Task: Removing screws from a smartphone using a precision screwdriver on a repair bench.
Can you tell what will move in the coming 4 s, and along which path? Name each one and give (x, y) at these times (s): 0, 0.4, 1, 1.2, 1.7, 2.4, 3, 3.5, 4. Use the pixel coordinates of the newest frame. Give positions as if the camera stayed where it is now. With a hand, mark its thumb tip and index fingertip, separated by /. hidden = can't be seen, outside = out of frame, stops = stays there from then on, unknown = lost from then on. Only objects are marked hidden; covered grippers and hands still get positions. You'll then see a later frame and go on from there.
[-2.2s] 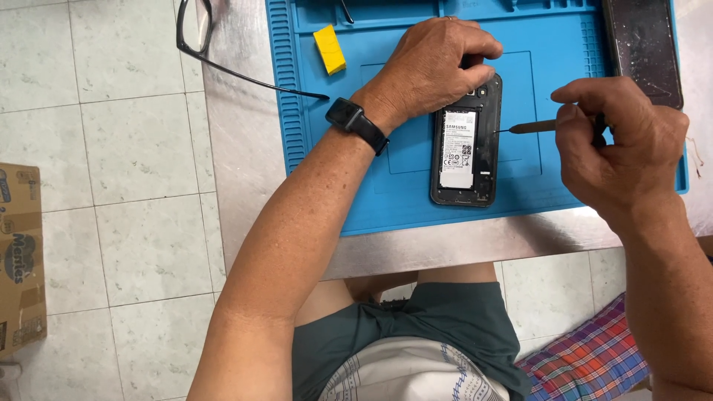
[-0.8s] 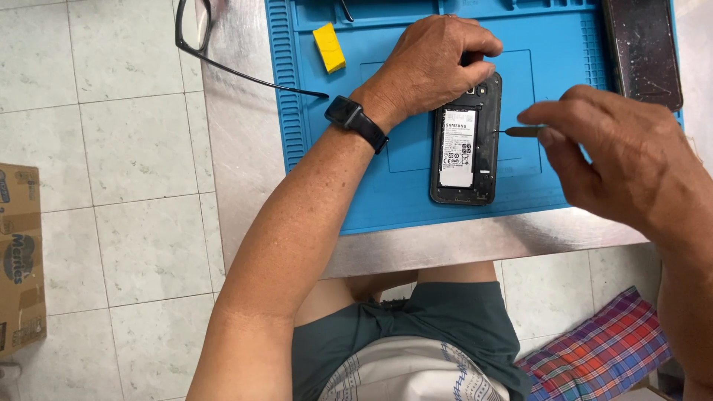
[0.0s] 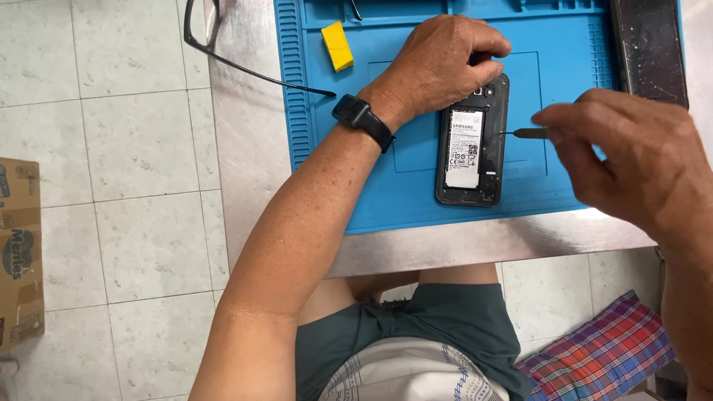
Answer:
precision screwdriver: (554, 134) (555, 129) (557, 126) (553, 124) (549, 114) (564, 182) (559, 175) (557, 183) (556, 182)
right hand: (558, 124)/(544, 119) (561, 124)/(542, 109) (572, 119)/(560, 102) (557, 116)/(544, 101) (557, 95)/(550, 91) (594, 168)/(584, 161) (574, 170)/(569, 144) (572, 178)/(568, 161) (577, 175)/(568, 159)

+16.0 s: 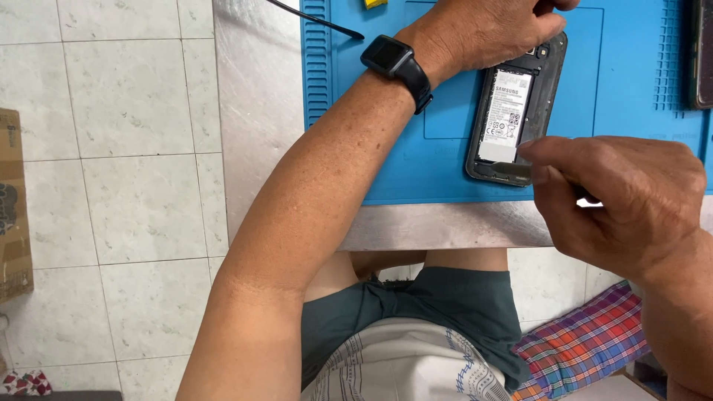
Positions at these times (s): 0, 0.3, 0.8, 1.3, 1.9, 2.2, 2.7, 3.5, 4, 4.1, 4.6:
precision screwdriver: (535, 173) (535, 172) (528, 167) (522, 164) hidden hidden hidden (648, 169) (667, 162) (685, 157) (705, 144)
opened Samsung smartphone with exposed battery: hidden hidden (515, 105) (517, 103) (498, 104) (505, 98) (508, 96) (517, 117) (532, 123) stops
right hand: (545, 167)/(532, 152) (540, 169)/(530, 152) (536, 170)/(515, 146) (521, 157)/(512, 142) (498, 163)/(472, 146) (502, 152)/(476, 126) (501, 136)/(480, 132) (706, 165)/outside outside outside outside/(701, 137)

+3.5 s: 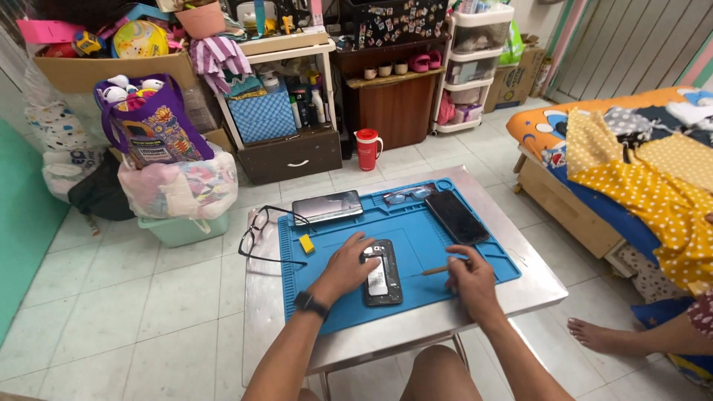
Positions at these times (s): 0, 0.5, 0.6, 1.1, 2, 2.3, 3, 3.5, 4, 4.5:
precision screwdriver: (437, 270) (441, 264) (446, 260) (448, 253) (434, 256) stops
left hand: (378, 262)/(374, 240) (381, 315)/(367, 284) (383, 315)/(370, 283) (392, 315)/(370, 286) (369, 235)/(362, 224) (359, 231)/(357, 224) (362, 235)/(355, 229) (362, 234)/(357, 233) (357, 231)/(357, 233) (356, 231)/(354, 229)
right hand: (451, 259)/(445, 248) (455, 253)/(446, 246) (458, 252)/(451, 243) (454, 256)/(447, 251) (433, 263)/(428, 253) (434, 265)/(428, 255) stops

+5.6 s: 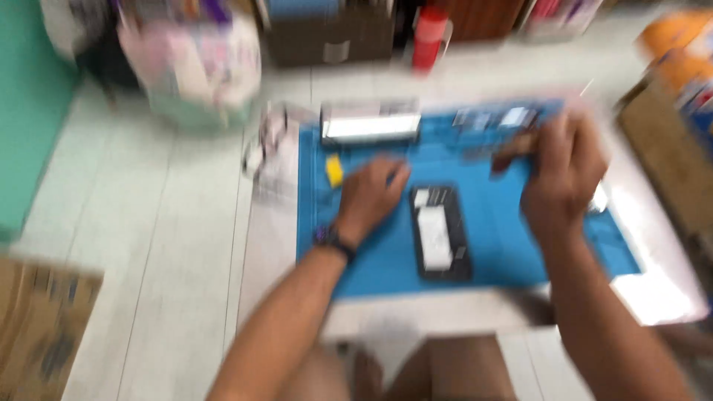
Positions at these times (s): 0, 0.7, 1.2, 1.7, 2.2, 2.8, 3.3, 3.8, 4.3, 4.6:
precision screwdriver: (496, 150) (440, 185) (441, 186) (441, 186) (439, 186) (421, 183) hidden hidden hidden hidden
right hand: (550, 119)/(542, 151) (453, 161)/(447, 158) (453, 163)/(446, 158) (452, 163)/(444, 161) (449, 165)/(440, 161) (422, 165)/(408, 150) (425, 178)/(403, 157) (416, 169)/(402, 165) (414, 168)/(404, 168) (416, 169)/(404, 171)

